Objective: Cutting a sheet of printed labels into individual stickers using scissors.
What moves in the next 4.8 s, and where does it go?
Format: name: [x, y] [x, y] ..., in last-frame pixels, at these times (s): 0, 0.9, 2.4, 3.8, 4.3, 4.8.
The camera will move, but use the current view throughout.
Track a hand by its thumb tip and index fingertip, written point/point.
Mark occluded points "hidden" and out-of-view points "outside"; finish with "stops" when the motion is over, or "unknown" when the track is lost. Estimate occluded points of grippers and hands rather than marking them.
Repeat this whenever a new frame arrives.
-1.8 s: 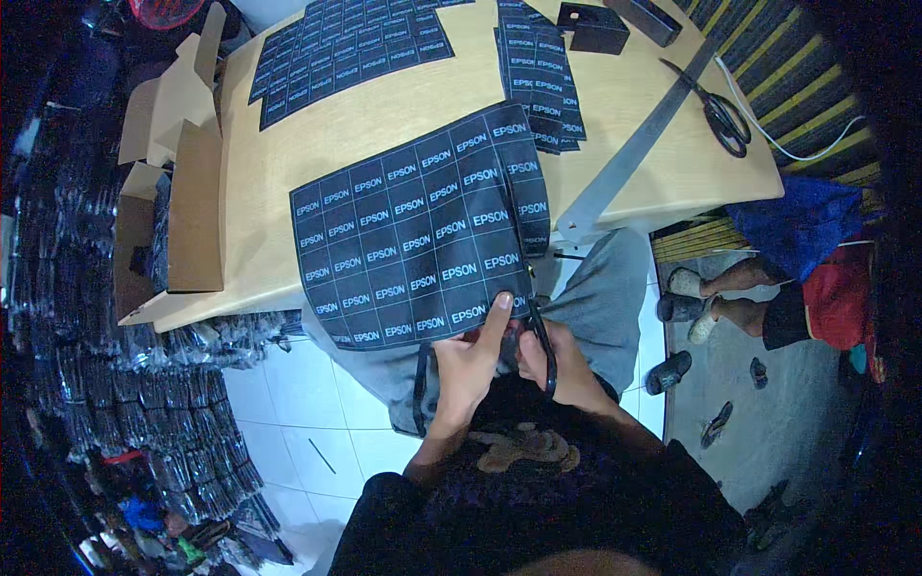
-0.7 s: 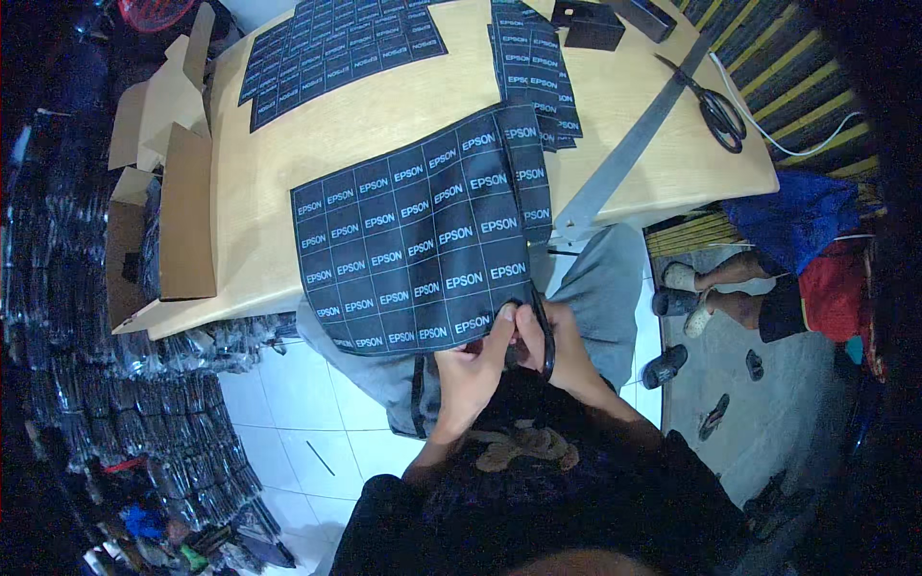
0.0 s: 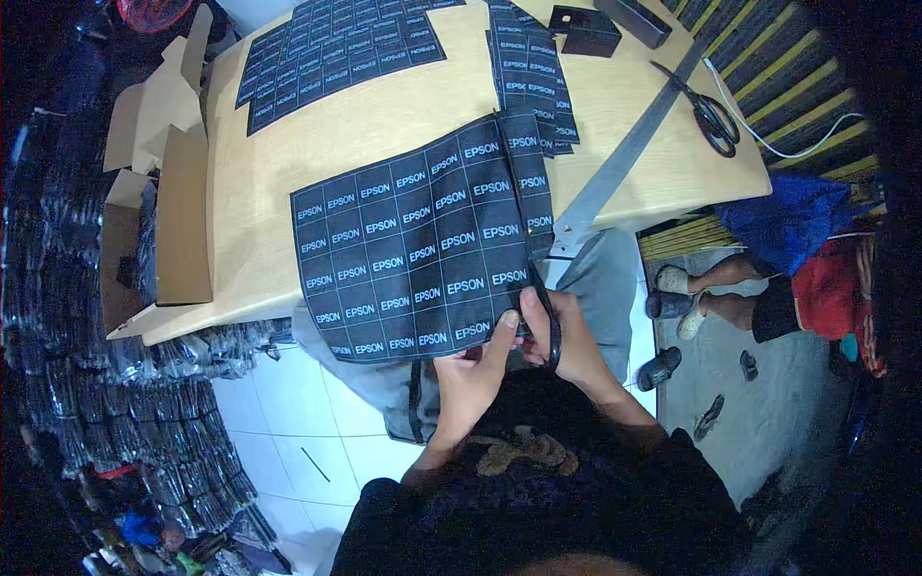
black EPSON label sheet: [418, 245] [386, 216] [387, 218] [394, 224] stops
large black-handled shears: [527, 248] [508, 195] [520, 338] [508, 318] [506, 321] [502, 310]
left hand: [510, 320]/[503, 306] [486, 253]/[483, 248] [460, 271]/[461, 269] [477, 273]/[472, 269] [477, 273]/[472, 269] [481, 278]/[477, 274]
right hand: [522, 292]/[518, 329] [512, 201]/[531, 263] [526, 410]/[534, 400] [512, 387]/[519, 387] [511, 382]/[518, 386] [505, 373]/[510, 375]

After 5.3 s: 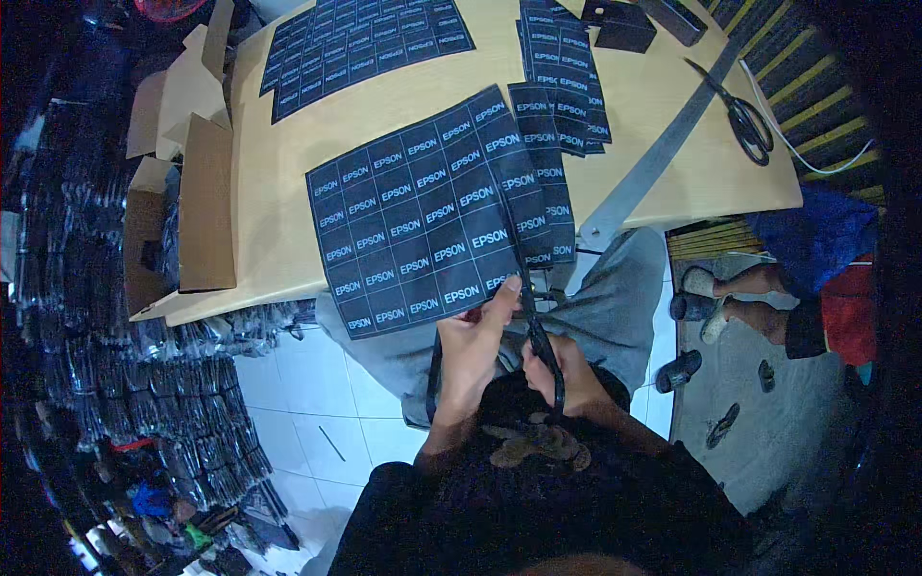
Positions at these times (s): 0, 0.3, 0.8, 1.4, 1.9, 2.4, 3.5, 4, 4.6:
black EPSON label sheet: [426, 216] [425, 216] [431, 220] [435, 225] [439, 226] [445, 230] [442, 236] [434, 225] [423, 227]
large black-handled shears: [529, 302] [527, 297] [529, 286] [532, 276] [533, 269] [538, 259] [535, 243] [528, 230] [519, 205]
left hand: [511, 284]/[503, 281] [511, 284]/[504, 280] [516, 292]/[509, 287] [522, 302]/[514, 295] [525, 307]/[515, 294] [525, 310]/[520, 298] [522, 315]/[517, 298] [520, 290]/[511, 276] [521, 290]/[514, 273]
right hand: [517, 365]/[531, 370] [517, 358]/[525, 366] [519, 348]/[524, 356] [523, 332]/[519, 345] [522, 323]/[521, 349] [527, 307]/[525, 336] [537, 288]/[537, 332] [535, 256]/[554, 307] [528, 225]/[549, 282]

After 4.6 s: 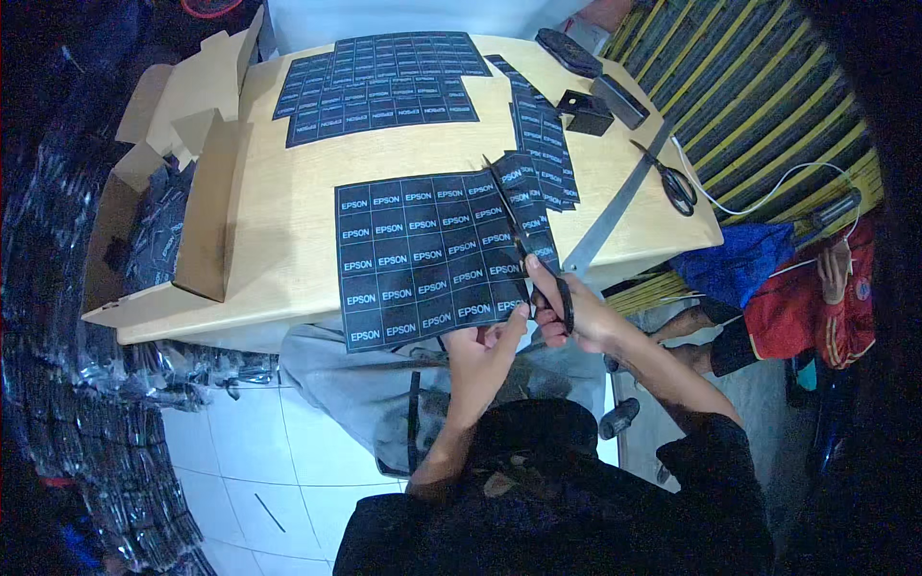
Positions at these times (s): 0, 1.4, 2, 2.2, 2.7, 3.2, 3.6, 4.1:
black EPSON label sheet: [435, 259] [417, 253] [414, 246] [417, 247] [427, 247] [431, 249] stops
large black-handled shears: [521, 242] [567, 242] [524, 377] [520, 369] [504, 356] [504, 351] stops
left hand: [522, 312]/[513, 300] [466, 305]/[468, 304] [459, 306]/[461, 302] [467, 309]/[463, 305] [483, 306]/[474, 299] [488, 305]/[478, 299] stops
right hand: [530, 256]/[542, 305] [553, 318]/[568, 324] [540, 448]/[553, 430] [533, 435]/[541, 427] [517, 421]/[522, 410] [513, 413]/[521, 413] [507, 413]/[516, 414] [505, 412]/[514, 409]

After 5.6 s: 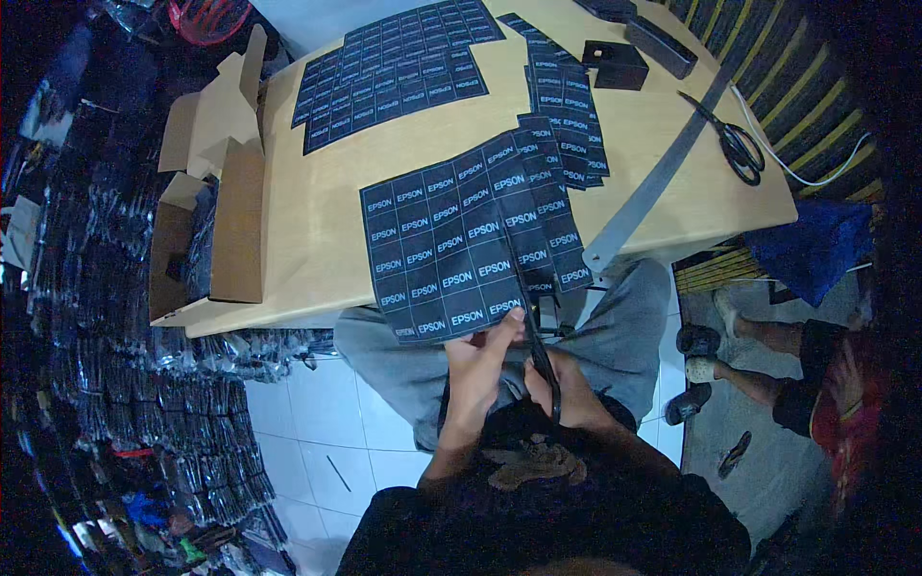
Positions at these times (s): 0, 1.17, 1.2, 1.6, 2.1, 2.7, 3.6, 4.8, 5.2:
black EPSON label sheet: [455, 245] [458, 243] [458, 242] [462, 246] [462, 248] [463, 256] [459, 271] [455, 268] [457, 260]
large black-handled shears: [529, 312] [527, 294] [528, 294] [534, 286] [532, 280] [537, 274] [535, 264] stops
left hand: [518, 314]/[507, 306] [524, 319]/[514, 312] [524, 320]/[515, 312] [526, 325]/[513, 312] [524, 330]/[513, 315] [529, 334]/[511, 312] [529, 340]/[522, 318] [533, 338]/[527, 331] [514, 410]/[522, 378]
right hand: [518, 379]/[533, 381] [520, 353]/[521, 361] [520, 352]/[521, 361] [524, 340]/[529, 364] [524, 329]/[524, 354] [527, 321]/[526, 345] [531, 311]/[541, 346] [527, 298]/[539, 348] [531, 290]/[550, 343]

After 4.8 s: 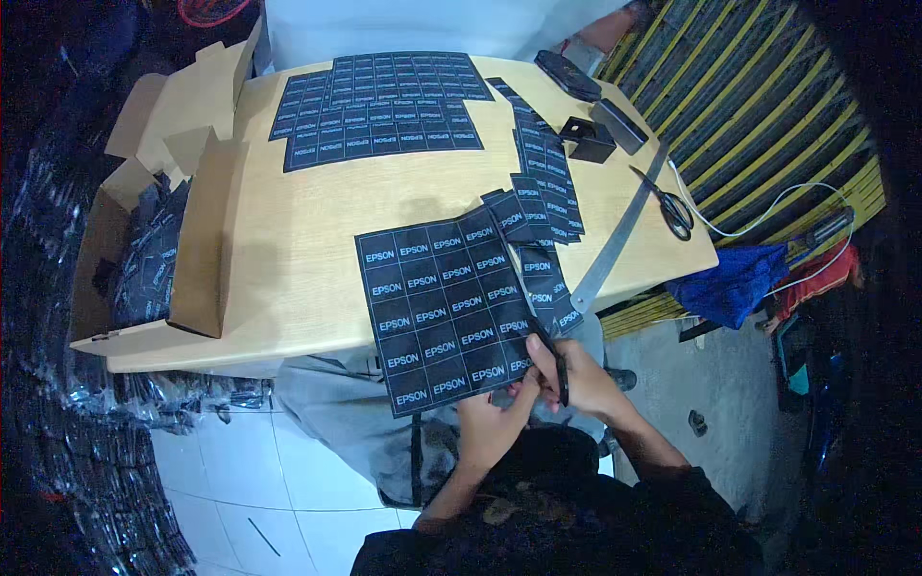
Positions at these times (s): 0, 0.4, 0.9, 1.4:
black EPSON label sheet: [451, 311] [451, 304] [451, 295] [444, 270]
large black-handled shears: [529, 307] [528, 301] [525, 294] [508, 266]
left hand: [533, 373]/[526, 368] [528, 440]/[529, 410] [482, 217]/[457, 193] [488, 183]/[468, 191]
right hand: [530, 336]/[533, 384] [531, 329]/[542, 378] [537, 327]/[546, 359] [525, 319]/[521, 345]

